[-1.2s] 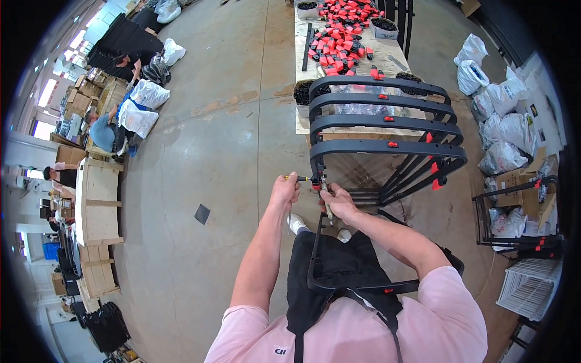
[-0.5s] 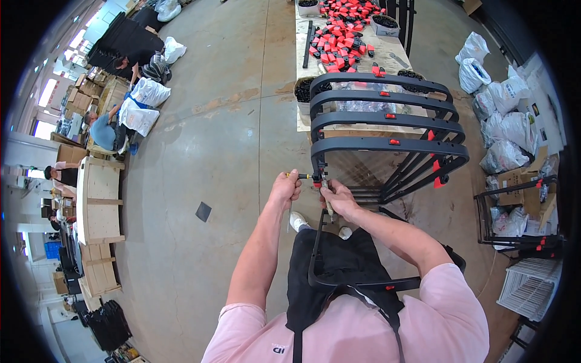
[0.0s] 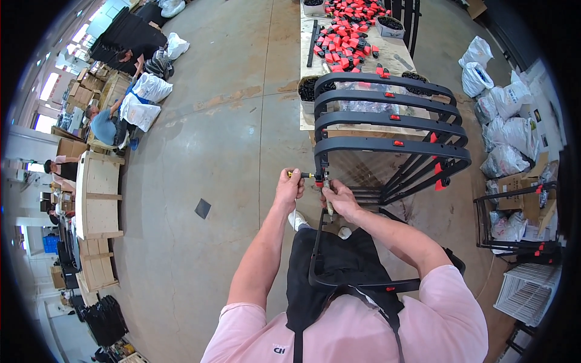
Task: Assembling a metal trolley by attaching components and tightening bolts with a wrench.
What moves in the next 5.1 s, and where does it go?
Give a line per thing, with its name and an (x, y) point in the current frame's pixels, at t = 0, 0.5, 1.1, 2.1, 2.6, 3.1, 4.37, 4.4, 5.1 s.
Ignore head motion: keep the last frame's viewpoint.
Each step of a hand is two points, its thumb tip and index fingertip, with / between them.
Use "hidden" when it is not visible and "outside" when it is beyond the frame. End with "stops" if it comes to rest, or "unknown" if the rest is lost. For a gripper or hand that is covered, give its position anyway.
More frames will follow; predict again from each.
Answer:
yellow and black screwdriver: (302, 175) (302, 175) (306, 175) (305, 174) (302, 190) (290, 183) (308, 159) stops
metal ratchet wrench: (329, 198) (327, 199) (325, 201) (324, 200) (367, 181) (408, 156) (332, 179) stops
black metal trolley frame with red clips: (394, 145) (394, 145) (394, 145) (394, 145) (394, 145) (393, 173) (381, 262) stops
left hand: (299, 169)/(298, 172) (300, 168)/(301, 178) (302, 168)/(303, 178) (299, 167)/(301, 179) (299, 182)/(298, 181) (285, 178)/(285, 175) (301, 152)/(302, 161) stops
right hand: (324, 188)/(324, 190) (322, 189)/(322, 189) (322, 185)/(320, 189) (324, 179)/(319, 188) (363, 189)/(368, 179) (406, 161)/(413, 157) (326, 173)/(329, 173) stops

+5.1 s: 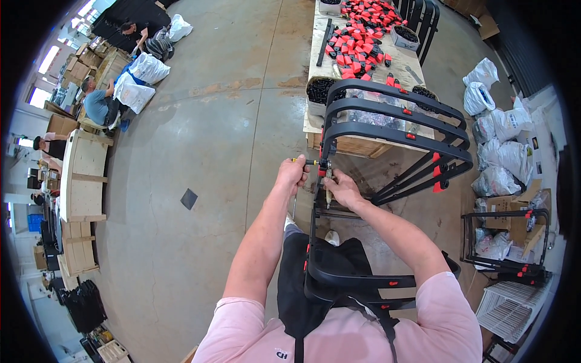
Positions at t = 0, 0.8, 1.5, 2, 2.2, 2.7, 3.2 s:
right hand: (324, 180)/(329, 178) (325, 175)/(329, 181) (322, 171)/(322, 184) (324, 175)/(329, 179) (328, 167)/(324, 178) (325, 171)/(325, 184) (326, 173)/(328, 184)

